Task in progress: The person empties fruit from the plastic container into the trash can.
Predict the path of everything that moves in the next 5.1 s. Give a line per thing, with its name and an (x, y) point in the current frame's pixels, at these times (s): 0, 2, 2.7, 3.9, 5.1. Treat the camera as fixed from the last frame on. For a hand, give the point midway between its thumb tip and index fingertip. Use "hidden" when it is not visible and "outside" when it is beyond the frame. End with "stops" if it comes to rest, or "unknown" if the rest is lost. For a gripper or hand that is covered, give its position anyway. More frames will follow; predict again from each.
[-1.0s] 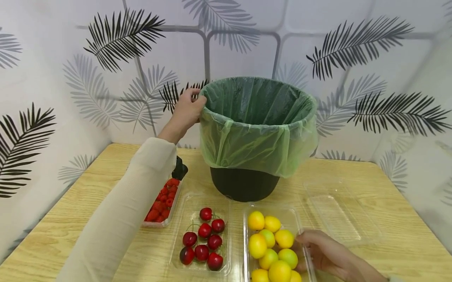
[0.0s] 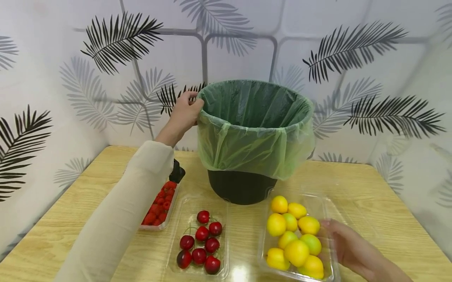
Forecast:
large clear plastic container: (298, 237) (360, 147) (362, 118) (343, 89) (301, 85)
pile of yellow lemons: (294, 237) (355, 147) (360, 117) (340, 88) (298, 88)
right hand: (315, 217) (375, 141) (384, 118) (358, 83) (305, 84)

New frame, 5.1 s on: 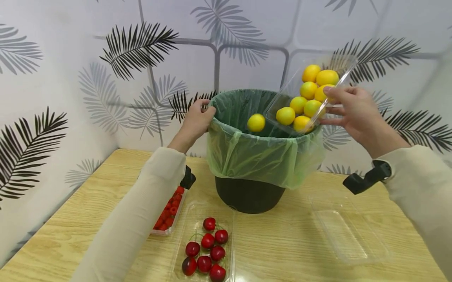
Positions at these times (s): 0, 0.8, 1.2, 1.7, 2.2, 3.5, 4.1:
large clear plastic container: (312, 95) (298, 102) (292, 104) (291, 102) (291, 103) (328, 69) (366, 66)
pile of yellow lemons: (309, 98) (296, 103) (291, 105) (274, 131) hidden hidden hidden
right hand: (316, 94) (307, 100) (303, 103) (302, 103) (302, 104) (338, 78) (380, 75)

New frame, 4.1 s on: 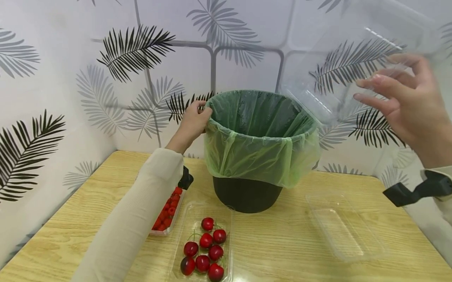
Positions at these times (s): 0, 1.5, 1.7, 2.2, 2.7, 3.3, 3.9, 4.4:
large clear plastic container: (357, 67) (318, 194) (316, 214) (291, 245) (277, 255) stops
right hand: (370, 75) (336, 178) (330, 192) (305, 225) (292, 239) (294, 241) (300, 230) (304, 216)

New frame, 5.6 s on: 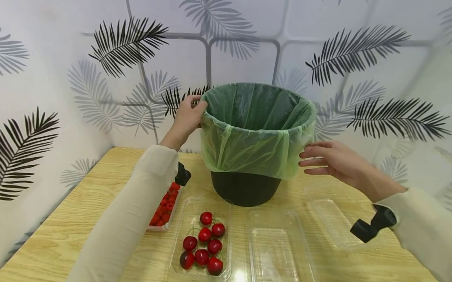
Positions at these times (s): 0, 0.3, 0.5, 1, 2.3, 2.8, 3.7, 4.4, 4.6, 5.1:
small clear plastic container: (162, 207) (162, 207) (162, 207) (162, 207) (162, 207) (157, 202) (151, 205) (152, 200) (156, 196) (158, 172)
pile of red strawberries: (165, 206) (165, 206) (165, 206) (165, 206) (165, 206) (158, 203) (153, 207) (155, 201) (159, 198) (161, 174)
left hand: (206, 102) (202, 103) (196, 109) (179, 132) (139, 189) (150, 190) (142, 196) (145, 192) (147, 186) (140, 164)
right hand: (299, 148) (302, 135) (306, 126) (302, 115) (295, 115) stops

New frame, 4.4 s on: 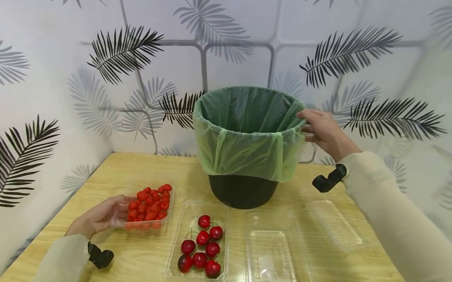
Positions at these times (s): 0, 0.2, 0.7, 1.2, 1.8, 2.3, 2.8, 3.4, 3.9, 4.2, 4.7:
small clear plastic container: (146, 205) (147, 201) (143, 179) (140, 156) (144, 131) (152, 105) (163, 91) (183, 82) (195, 78) (199, 76) (207, 80)
pile of red strawberries: (149, 206) (151, 203) (147, 180) (144, 159) (146, 133) (151, 108) (164, 94) (182, 87) (192, 85) (195, 83) (203, 86)
left hand: (144, 196) (146, 190) (138, 169) (135, 148) (137, 125) (142, 101) (155, 86) (174, 76) (184, 78) (187, 76) (193, 75)

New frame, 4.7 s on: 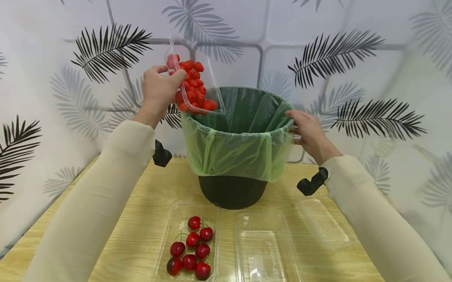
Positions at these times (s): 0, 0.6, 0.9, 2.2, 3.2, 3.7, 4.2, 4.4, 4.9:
small clear plastic container: (194, 81) (198, 80) (200, 80) (206, 83) (209, 81) (211, 77) (214, 75) (217, 75) (214, 71)
pile of red strawberries: (191, 86) (195, 86) (197, 86) (205, 91) (207, 99) (205, 96) (207, 95) (213, 99) (220, 112)
left hand: (182, 74) (186, 72) (187, 71) (195, 72) (198, 72) (200, 72) (205, 71) (207, 71) (202, 68)

